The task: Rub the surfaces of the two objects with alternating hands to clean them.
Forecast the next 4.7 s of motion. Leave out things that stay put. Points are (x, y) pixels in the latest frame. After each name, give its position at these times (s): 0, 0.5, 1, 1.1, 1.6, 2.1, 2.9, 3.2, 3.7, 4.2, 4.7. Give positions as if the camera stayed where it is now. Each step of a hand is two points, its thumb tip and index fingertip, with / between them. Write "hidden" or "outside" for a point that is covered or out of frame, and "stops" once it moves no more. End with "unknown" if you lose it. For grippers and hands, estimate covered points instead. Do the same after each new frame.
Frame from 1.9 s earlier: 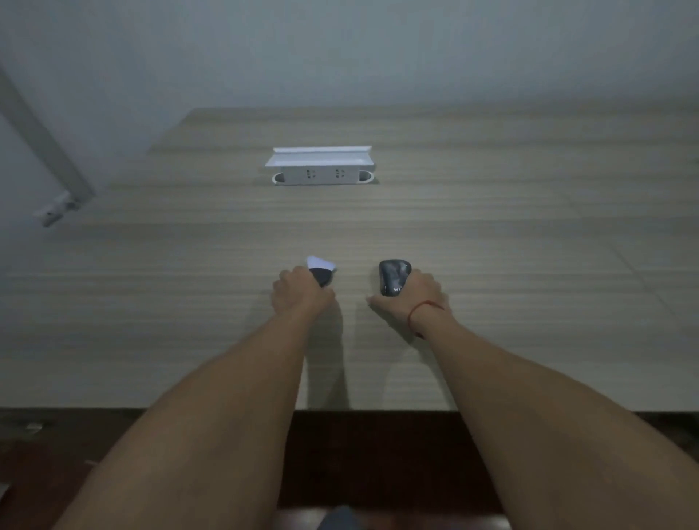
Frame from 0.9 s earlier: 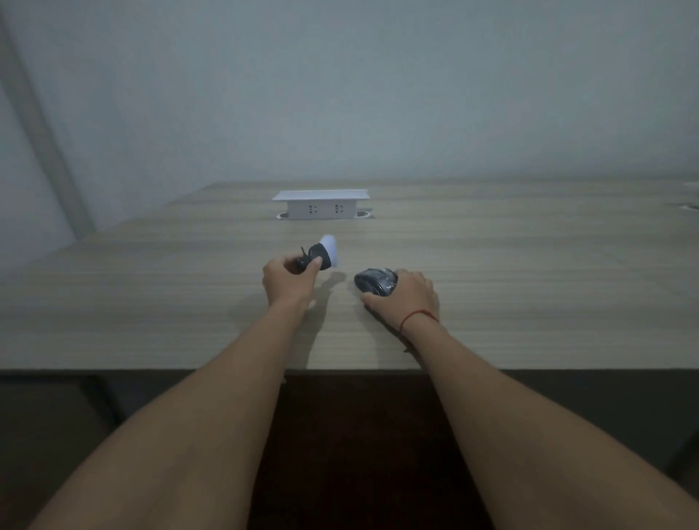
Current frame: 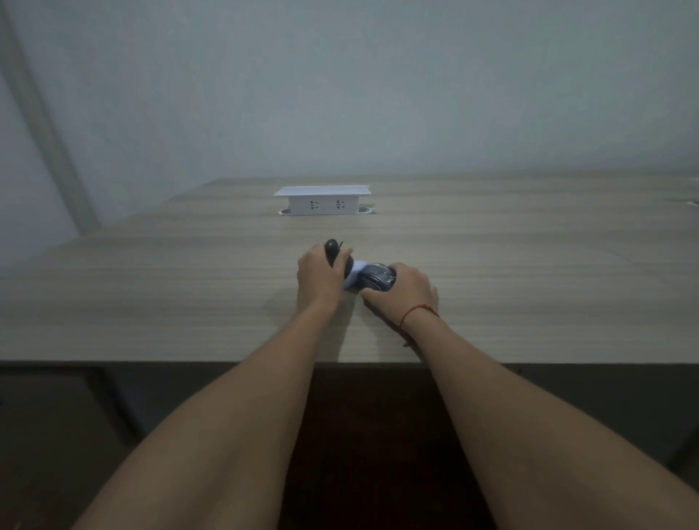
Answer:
black brush with white bristles: (343, 262) (359, 250) (345, 252) (337, 262) (340, 263) (344, 259) (348, 269) (354, 280) (352, 272) (355, 280) (349, 278)
left hand: (347, 243)/(337, 257) (364, 234)/(352, 250) (351, 240)/(337, 250) (347, 250)/(333, 257) (352, 250)/(339, 259) (350, 246)/(344, 262) (357, 249)/(346, 267) (362, 263)/(353, 277) (359, 254)/(349, 268) (361, 264)/(351, 272) (355, 265)/(350, 269)
right hand: (358, 291)/(380, 278) (358, 286)/(378, 279) (359, 286)/(381, 273) (359, 287)/(381, 273) (360, 285)/(382, 275) (384, 264)/(385, 279) stops

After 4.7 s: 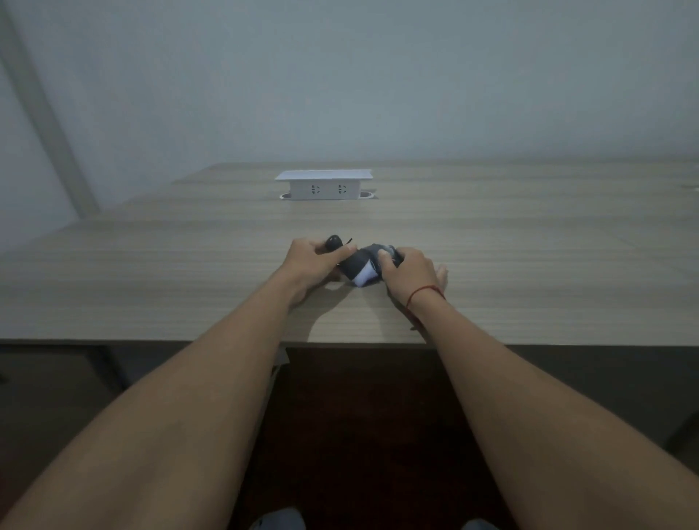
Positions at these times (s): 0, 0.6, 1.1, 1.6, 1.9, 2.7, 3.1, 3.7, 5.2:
black brush with white bristles: (351, 261) (353, 256) (359, 259) (346, 252) (343, 249) (339, 244) (325, 247) (341, 261) (359, 244)
dark gray computer mouse: (380, 261) (383, 262) (385, 263) (383, 262) (381, 260) (371, 264) (364, 266) (386, 263) (381, 265)
left hand: (357, 248)/(351, 252) (355, 243)/(347, 247) (366, 242)/(356, 246) (351, 238)/(338, 241) (348, 231)/(339, 245) (342, 224)/(329, 234) (327, 235)/(314, 242) (345, 244)/(333, 253) (364, 223)/(348, 233)
right hand: (385, 248)/(390, 257) (387, 248)/(390, 259) (387, 248)/(390, 260) (385, 250)/(387, 259) (356, 266)/(389, 261) (362, 271)/(386, 245) (359, 270)/(379, 247) (366, 255)/(401, 253) (360, 275)/(396, 239)

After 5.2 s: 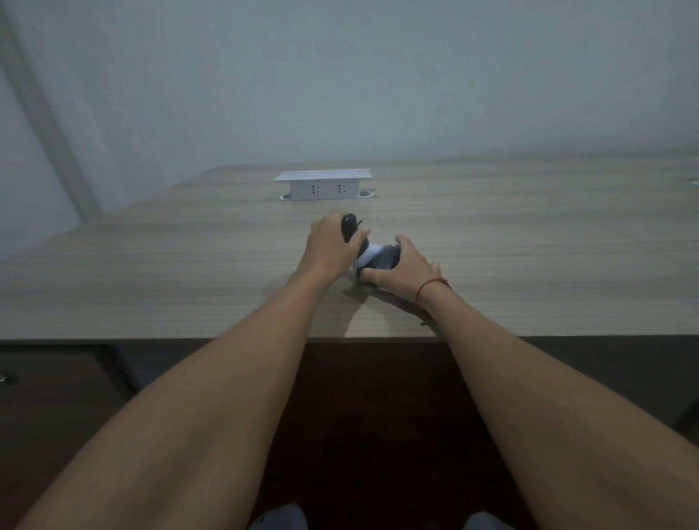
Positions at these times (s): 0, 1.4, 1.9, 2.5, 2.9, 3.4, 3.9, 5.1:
black brush with white bristles: (358, 242) (350, 244) (353, 236) (346, 240) (339, 245) (354, 255) (350, 240) (345, 251)
left hand: (364, 221)/(348, 230) (355, 227)/(342, 236) (357, 219)/(343, 226) (352, 226)/(341, 229) (343, 229)/(332, 238) (357, 235)/(348, 252) (350, 224)/(336, 236) (348, 235)/(336, 241)
right hand: (360, 272)/(395, 236) (356, 275)/(381, 250) (362, 274)/(383, 245) (362, 277)/(384, 239) (367, 258)/(379, 247) (381, 249)/(388, 255) (374, 255)/(380, 260) (379, 254)/(389, 248)

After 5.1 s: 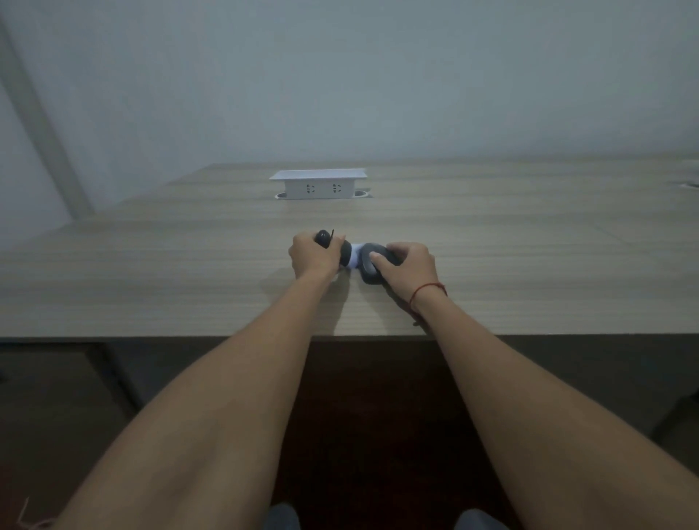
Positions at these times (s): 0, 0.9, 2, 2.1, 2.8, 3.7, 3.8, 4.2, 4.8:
black brush with white bristles: (340, 250) (334, 242) (341, 238) (337, 240) (337, 237) (345, 230) (349, 233) (351, 231) (343, 240)
left hand: (343, 234)/(331, 240) (338, 224)/(325, 232) (346, 216)/(332, 227) (342, 222)/(326, 231) (344, 224)/(329, 229) (353, 213)/(336, 226) (359, 220)/(341, 227) (360, 216)/(346, 226) (349, 227)/(336, 240)
right hand: (373, 253)/(383, 248) (356, 272)/(372, 252) (369, 251)/(385, 233) (376, 242)/(396, 232) (359, 251)/(390, 231) (350, 260)/(368, 250) (351, 259)/(366, 251) (351, 262)/(366, 253) (354, 261)/(366, 243)

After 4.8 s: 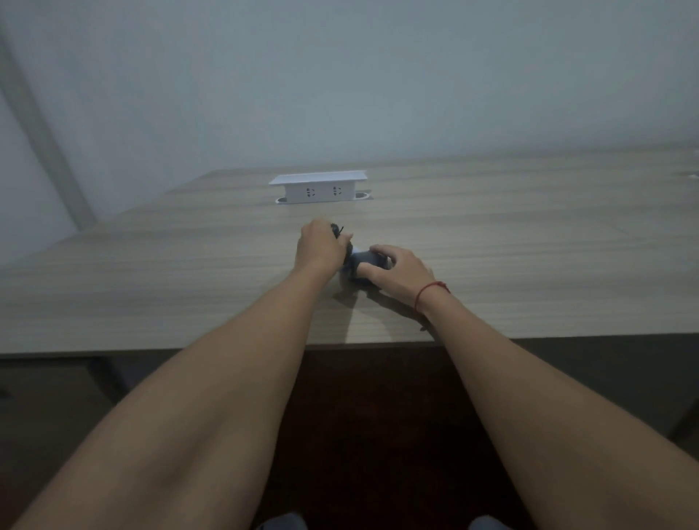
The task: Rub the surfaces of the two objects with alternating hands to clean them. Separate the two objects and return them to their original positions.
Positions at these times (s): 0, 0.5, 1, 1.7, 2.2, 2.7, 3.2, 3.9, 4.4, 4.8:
black brush with white bristles: (343, 245) (339, 252) (345, 246) (334, 260) (333, 266) (345, 256) (351, 235) (354, 234) (330, 259) (326, 266)
left hand: (348, 231)/(336, 245) (344, 233)/(331, 251) (343, 225)/(333, 241) (334, 240)/(322, 255) (339, 247)/(324, 260) (344, 236)/(331, 254) (350, 220)/(336, 241) (359, 225)/(347, 234) (321, 247)/(307, 245) (338, 262)/(310, 268)
right hand: (355, 266)/(367, 247) (355, 270)/(362, 249) (358, 276)/(368, 258) (366, 263)/(368, 270) (370, 258)/(368, 266) (389, 260)/(378, 257) (359, 270)/(374, 257) (359, 271)/(391, 240) (361, 269)/(384, 237) (352, 269)/(374, 255)

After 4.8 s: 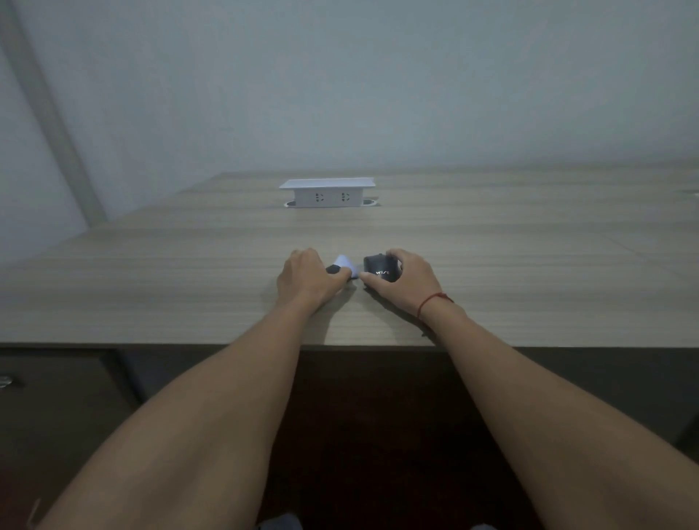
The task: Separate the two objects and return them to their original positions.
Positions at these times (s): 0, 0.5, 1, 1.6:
black brush with white bristles: (335, 270) (341, 258) stops
dark gray computer mouse: (381, 268) (396, 254) (397, 252) (402, 254)
left hand: (347, 266)/(319, 270) (357, 256)/(333, 270) (355, 250)/(331, 257) (362, 249)/(317, 249)
right hand: (360, 273)/(382, 260) (383, 262)/(399, 260) (384, 258)/(399, 258) (393, 270)/(413, 273)

